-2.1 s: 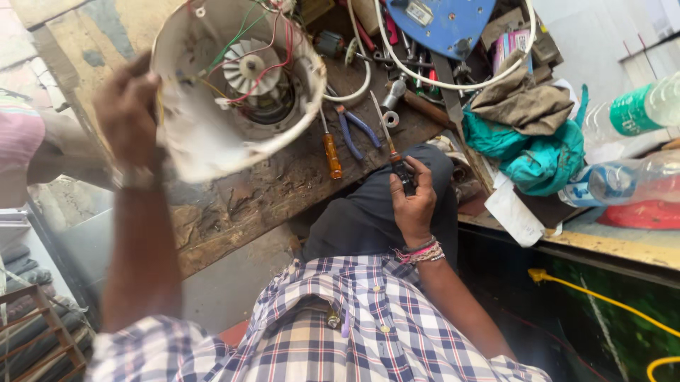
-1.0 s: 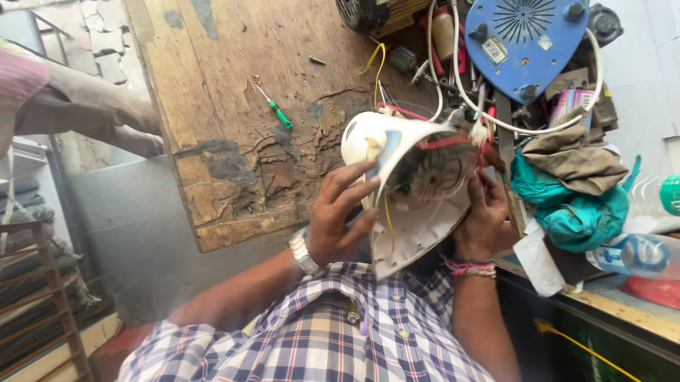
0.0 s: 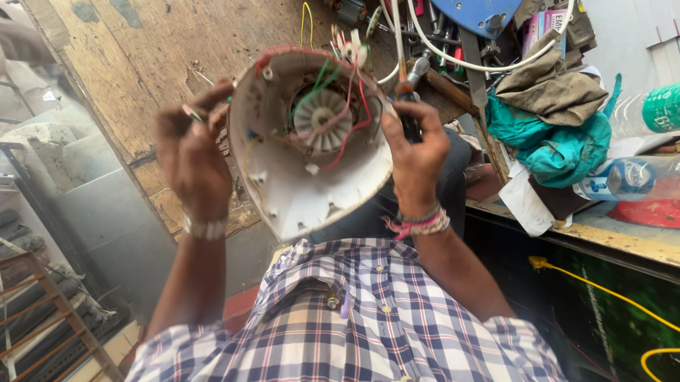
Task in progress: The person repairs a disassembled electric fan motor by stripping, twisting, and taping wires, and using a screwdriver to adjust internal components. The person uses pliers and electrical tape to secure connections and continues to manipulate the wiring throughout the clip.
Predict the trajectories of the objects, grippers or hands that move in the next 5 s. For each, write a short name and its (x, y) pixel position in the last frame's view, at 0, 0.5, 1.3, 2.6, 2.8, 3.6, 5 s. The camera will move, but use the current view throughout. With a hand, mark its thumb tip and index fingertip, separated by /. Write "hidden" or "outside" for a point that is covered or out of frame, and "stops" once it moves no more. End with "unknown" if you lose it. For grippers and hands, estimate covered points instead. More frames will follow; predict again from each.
white plastic motor housing with fan and wires: (311, 140) (328, 124) stops
black-handled screwdriver: (406, 95) (432, 43) (424, 41) stops
blue-handled needle-nose pliers: hidden hidden hidden (476, 52) (454, 49) (457, 55) (575, 54)
small metal screw: (195, 116) (248, 97) (291, 90) (310, 51) (324, 64) (331, 84) (438, 58)
left hand: (203, 117)/(200, 108) (246, 103)/(253, 86) (275, 93)/(272, 79) (304, 51)/(316, 33) (308, 56)/(321, 42) (313, 61)/(325, 53) outside
right hand: (387, 117)/(398, 108) (423, 68)/(422, 46) (384, 111)/(391, 94) outside (647, 0)/outside outside outside

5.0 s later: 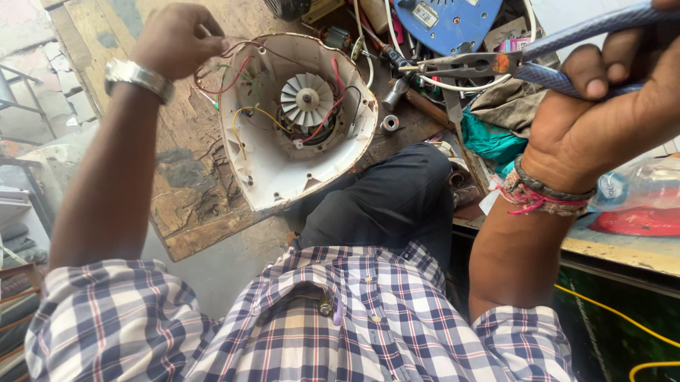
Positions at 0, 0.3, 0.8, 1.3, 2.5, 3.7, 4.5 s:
white plastic motor housing with fan and wires: (297, 119) (297, 119) (297, 119) (297, 119) (297, 119) (314, 149) (316, 153)
blue-handled needle-nose pliers: (526, 62) (531, 57) (513, 66) (485, 69) (509, 59) (388, 90) (339, 91)
small metal screw: (407, 69) (406, 64) (398, 76) (382, 80) (397, 67) hidden hidden
left hand: (219, 27)/(216, 24) (343, 93)/(310, 78) (321, 166)/(321, 175) (298, 61)/(300, 59) (330, 79)/(340, 87) (272, 169)/(274, 166) (277, 173)/(282, 172)
right hand: outside/(643, 43) outside/(634, 46) outside/(628, 50) (659, 32)/(623, 7) outside/(632, 37) (438, 70)/(404, 54) (334, 94)/(323, 89)

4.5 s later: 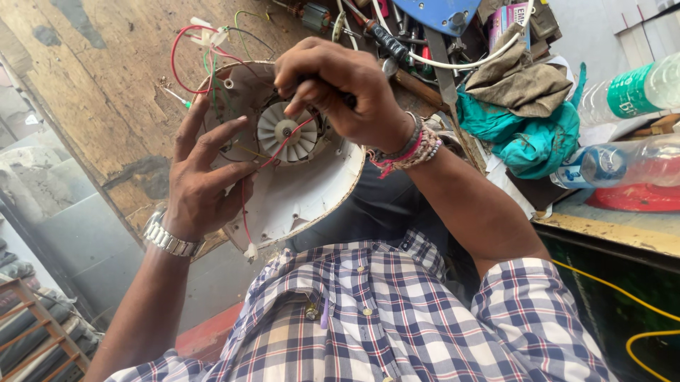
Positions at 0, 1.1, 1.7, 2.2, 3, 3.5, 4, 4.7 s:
white plastic motor housing with fan and wires: (287, 151) (289, 146) (283, 150) (271, 147) (263, 148) (270, 146) (243, 123) (264, 123)
blue-handled needle-nose pliers: (303, 83) (300, 70) (314, 73) (304, 70) (304, 75) (303, 71) (446, 36) (451, 43)
left hand: (250, 172)/(255, 170) (250, 168)/(256, 167) (251, 170)/(252, 169) (252, 169)/(256, 167) (256, 169)/(260, 166) (252, 167)/(255, 164) (216, 112)/(218, 100) (235, 122)/(239, 107)
right hand: (297, 87)/(284, 83) (292, 71)/(279, 66) (313, 75)/(294, 63) (304, 69)/(286, 62) (307, 76)/(291, 69) (322, 79)/(302, 52) (389, 65)/(395, 60) (342, 132)/(342, 122)

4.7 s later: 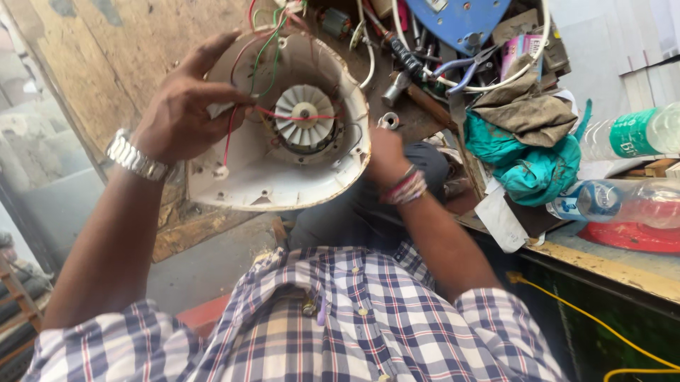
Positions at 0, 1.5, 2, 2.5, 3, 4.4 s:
black-handled screwdriver: (401, 51) (391, 43) (427, 2) (393, 96) (367, 99) (353, 84)
right hand: (349, 140)/(349, 130) (384, 72)/(387, 53) (425, 11)/outside (398, 103)/(398, 59) (373, 111)/(357, 73) (344, 99)/(346, 41)

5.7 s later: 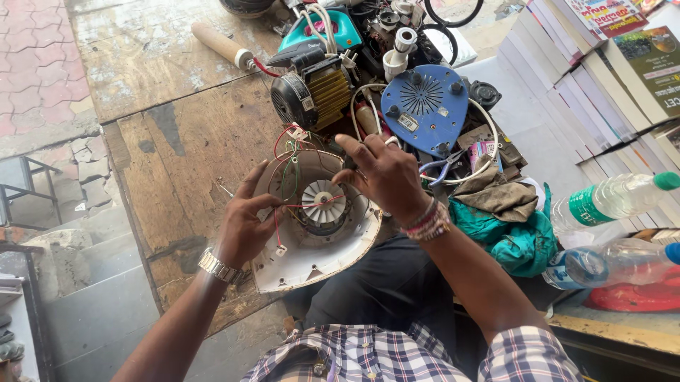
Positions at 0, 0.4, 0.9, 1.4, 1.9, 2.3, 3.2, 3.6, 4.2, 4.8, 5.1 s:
right hand: (336, 173)/(335, 133) (337, 176)/(332, 142) (335, 177)/(331, 140) (338, 174)/(332, 135) (335, 173)/(335, 138) (336, 174)/(331, 132) (334, 178)/(318, 140) (338, 174)/(333, 133) (333, 175)/(322, 142) (339, 171)/(331, 136) (334, 177)/(321, 137)

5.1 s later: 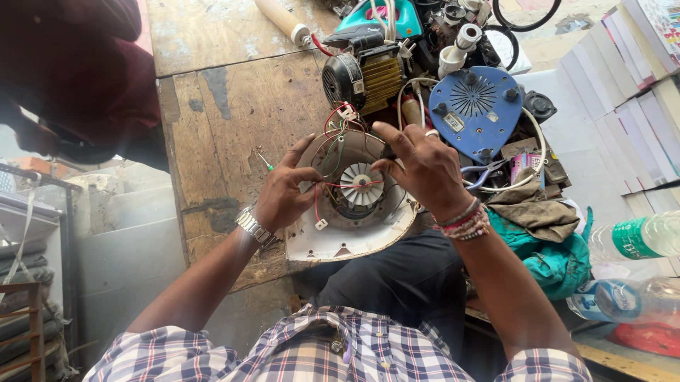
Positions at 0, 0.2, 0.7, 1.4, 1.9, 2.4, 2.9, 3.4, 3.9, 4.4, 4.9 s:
right hand: (378, 164)/(374, 122) (373, 165)/(371, 125) (383, 165)/(381, 123) (380, 163)/(378, 125) (382, 166)/(380, 128) (379, 164)/(375, 127) (379, 161)/(389, 149) (385, 155)/(390, 146) (392, 149)/(389, 137) (383, 164)/(397, 145) (378, 153)/(395, 137)

